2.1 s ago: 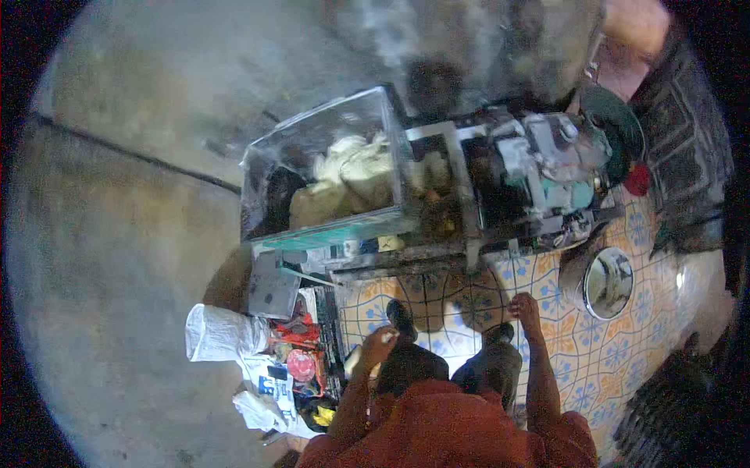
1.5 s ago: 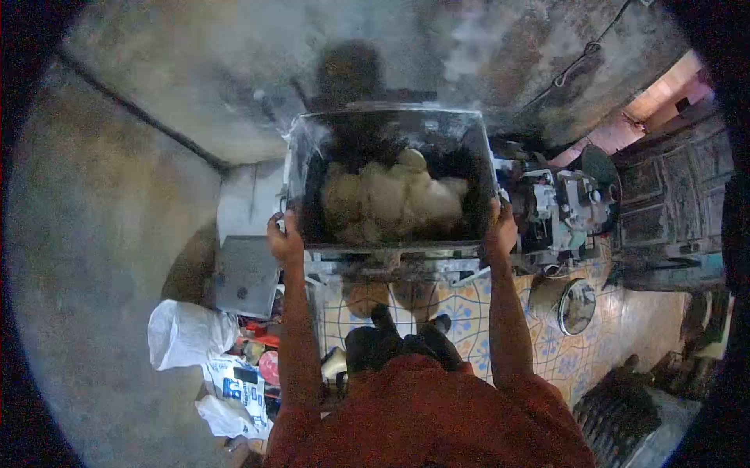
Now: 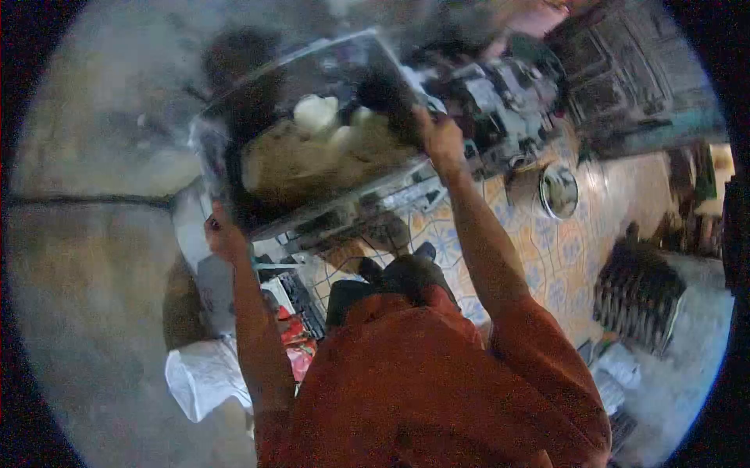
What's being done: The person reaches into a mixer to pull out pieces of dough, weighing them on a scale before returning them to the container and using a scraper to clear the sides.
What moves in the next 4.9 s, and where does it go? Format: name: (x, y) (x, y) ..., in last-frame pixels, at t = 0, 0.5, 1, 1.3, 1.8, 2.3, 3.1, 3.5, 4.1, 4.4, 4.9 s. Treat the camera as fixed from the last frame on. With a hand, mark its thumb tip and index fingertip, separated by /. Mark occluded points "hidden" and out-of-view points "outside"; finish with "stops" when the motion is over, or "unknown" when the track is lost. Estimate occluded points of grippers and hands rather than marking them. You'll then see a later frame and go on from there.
left hand: (218, 207)/(217, 213) (218, 208)/(212, 198) (220, 205)/(215, 209) (222, 207)/(222, 213) (216, 210)/(209, 223) (218, 208)/(214, 221) (218, 206)/(221, 217) stops

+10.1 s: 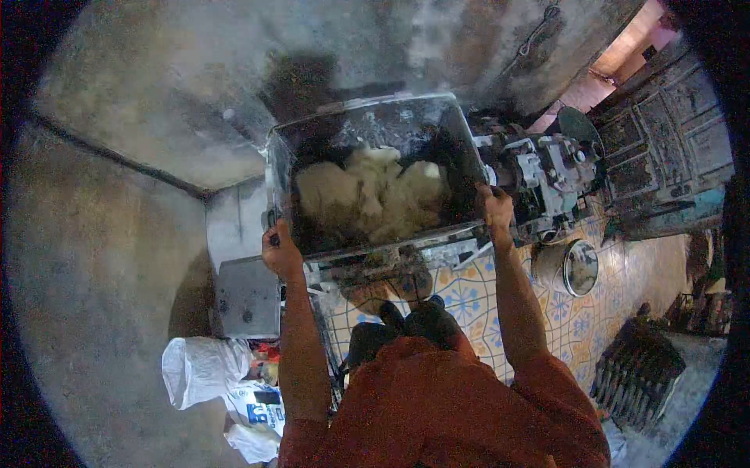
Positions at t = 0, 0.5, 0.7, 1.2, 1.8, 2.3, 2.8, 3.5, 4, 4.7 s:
rectangular metal mixer tub: (377, 174) (378, 175) (383, 177) (400, 184) (383, 182) (381, 175) (376, 174) (377, 177) (373, 176) (368, 174)
left hand: (282, 221)/(278, 229) (281, 222)/(281, 230) (279, 228)/(277, 227) (287, 219)/(278, 226) (267, 236)/(255, 238) (278, 223)/(278, 229) stops

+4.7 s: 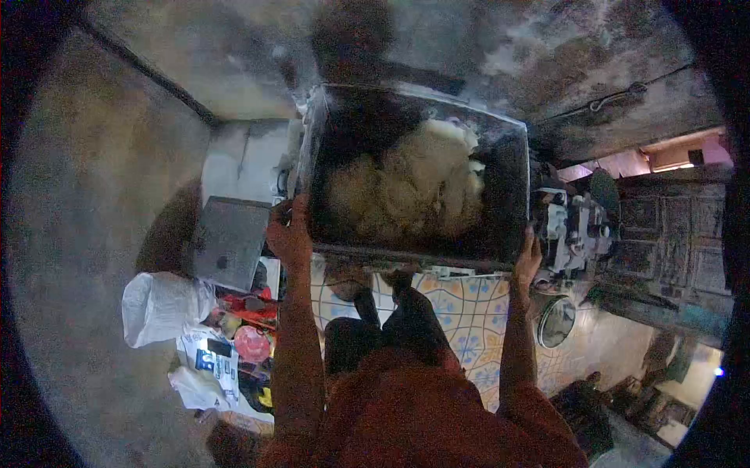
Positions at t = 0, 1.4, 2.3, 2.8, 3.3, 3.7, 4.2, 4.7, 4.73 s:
right hand: (528, 232)/(527, 227) (497, 193)/(502, 183) (516, 219)/(527, 203) (519, 221)/(528, 209) (520, 218)/(526, 211) (517, 221)/(522, 210) (519, 218)/(523, 213) (518, 229)/(518, 213) (520, 230)/(519, 213)

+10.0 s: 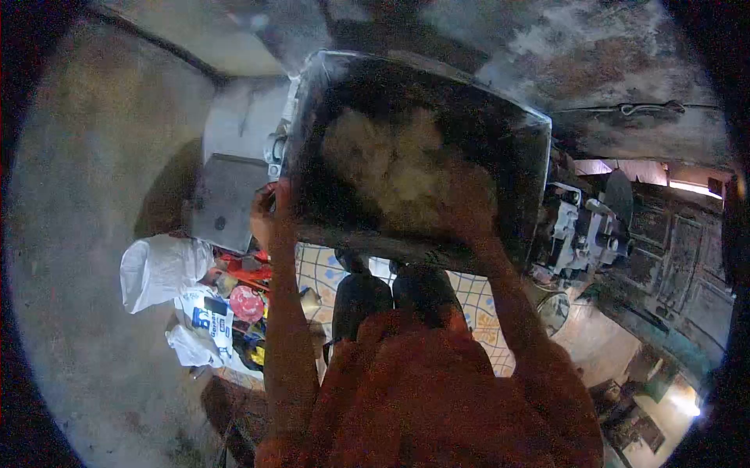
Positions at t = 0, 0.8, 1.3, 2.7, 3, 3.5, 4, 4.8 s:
right hand: (441, 196)/(452, 170) (420, 210)/(412, 184) (479, 198)/(481, 185) (412, 210)/(412, 179) (473, 223)/(477, 212) (406, 208)/(406, 178) (469, 198)/(471, 179) (473, 204)/(473, 187)

